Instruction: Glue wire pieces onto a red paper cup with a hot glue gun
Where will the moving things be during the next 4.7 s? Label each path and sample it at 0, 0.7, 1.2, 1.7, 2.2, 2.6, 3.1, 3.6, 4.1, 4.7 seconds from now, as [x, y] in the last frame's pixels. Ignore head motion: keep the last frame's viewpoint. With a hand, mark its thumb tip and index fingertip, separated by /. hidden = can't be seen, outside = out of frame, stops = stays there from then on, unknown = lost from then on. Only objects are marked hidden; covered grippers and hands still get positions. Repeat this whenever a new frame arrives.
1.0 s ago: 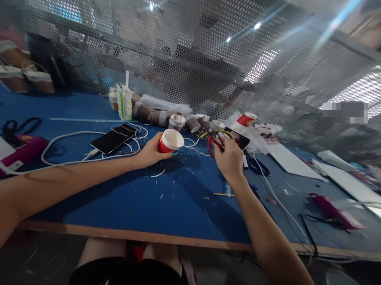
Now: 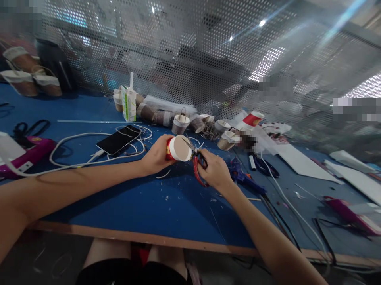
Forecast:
red paper cup: [179, 149] [179, 149] [181, 153] [182, 155] [182, 158] [179, 156] [179, 159] [179, 160] [179, 161] [178, 163]
left hand: [176, 158]/[174, 138] [177, 160]/[174, 138] [179, 163]/[178, 141] [178, 165]/[180, 143] [177, 170]/[181, 146] [179, 171]/[186, 147] [179, 175]/[184, 150] [179, 176]/[184, 151] [178, 177]/[185, 155] [176, 179]/[185, 158]

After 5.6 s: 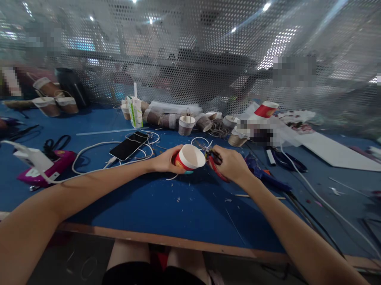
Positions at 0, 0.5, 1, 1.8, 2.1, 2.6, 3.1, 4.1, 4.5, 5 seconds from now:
left hand: [188, 175]/[192, 152] [185, 178]/[192, 153] [185, 178]/[191, 157] [186, 182]/[193, 158] [186, 183]/[194, 158] [185, 181]/[194, 159] [184, 182]/[192, 161] [189, 171]/[187, 147] [186, 175]/[194, 152] [183, 175]/[192, 154]

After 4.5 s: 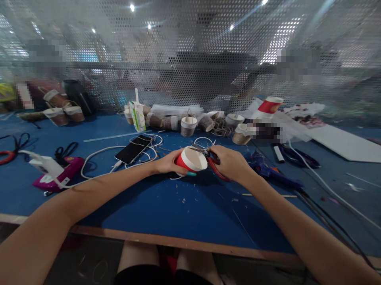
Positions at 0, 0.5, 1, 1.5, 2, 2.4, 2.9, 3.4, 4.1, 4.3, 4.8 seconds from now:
red paper cup: [192, 161] [191, 162] [190, 161] [187, 154] [188, 158] [190, 162] [190, 163] stops
red and yellow scissors: [211, 158] [210, 160] [211, 159] [217, 156] [211, 158] [212, 158] [211, 161] [212, 162] [211, 163] [211, 163] [209, 165]
left hand: [190, 176]/[197, 153] [187, 176]/[196, 155] [185, 174]/[193, 157] [188, 165]/[191, 147] [189, 175]/[194, 149] [189, 177]/[194, 162] [187, 178]/[193, 164] [188, 177]/[196, 160] [188, 177]/[194, 163] stops

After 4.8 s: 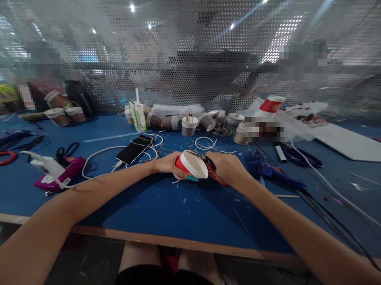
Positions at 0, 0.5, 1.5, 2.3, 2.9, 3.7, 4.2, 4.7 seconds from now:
red paper cup: [191, 165] [191, 165] [189, 157] [191, 160] [190, 161] [190, 163] [189, 162] [186, 152]
red and yellow scissors: [210, 165] [212, 163] [215, 157] [213, 159] [213, 161] [211, 163] [214, 160] [217, 157]
left hand: [188, 180]/[195, 165] [190, 179]/[196, 161] [189, 165]/[194, 150] [192, 174]/[196, 152] [190, 171]/[194, 159] [189, 174]/[196, 164] [187, 171]/[194, 164] [182, 147]/[195, 151]
right hand: [213, 163]/[206, 160] [216, 162]/[209, 161] [212, 155]/[210, 156] [208, 159]/[212, 157] [214, 160]/[211, 160] [216, 161]/[208, 161] [211, 157]/[209, 158] [216, 154]/[218, 162]

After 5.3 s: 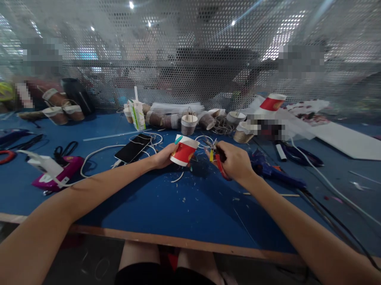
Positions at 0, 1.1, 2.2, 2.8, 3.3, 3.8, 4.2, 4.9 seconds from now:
red paper cup: [184, 151] [185, 154] [201, 172] [179, 141] [170, 137] [188, 147] [182, 149] [187, 154]
red and yellow scissors: [217, 156] [211, 155] [224, 154] stops
left hand: [177, 140]/[191, 153] [181, 139]/[193, 156] [202, 179]/[207, 165] [190, 152]/[182, 138] [181, 142]/[172, 133] [195, 161]/[185, 132] [181, 157]/[190, 135] [190, 167]/[187, 143]
right hand: [208, 153]/[213, 153] [214, 153]/[212, 151] [224, 150]/[226, 158] [223, 151]/[231, 151] unknown

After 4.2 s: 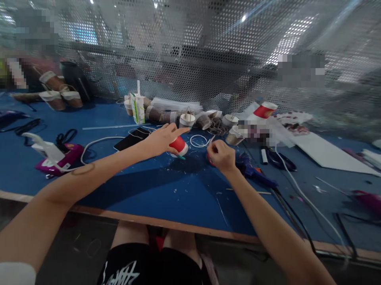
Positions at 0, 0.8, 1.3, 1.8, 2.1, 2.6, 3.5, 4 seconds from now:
piece of twine: hidden hidden hidden hidden [225, 123] [220, 138] [197, 172] [197, 172]
thin metal wire: hidden hidden hidden hidden [235, 101] [219, 97] [230, 99] [231, 106]
left hand: [177, 153]/[187, 134] [184, 163]/[184, 141] [186, 160]/[184, 142] [186, 161]/[183, 141] [185, 163]/[181, 137] [206, 136]/[200, 105] [204, 118]/[209, 113] [179, 106]/[182, 105]
right hand: [210, 143]/[209, 152] [210, 141]/[205, 137] [213, 137]/[215, 135] unknown

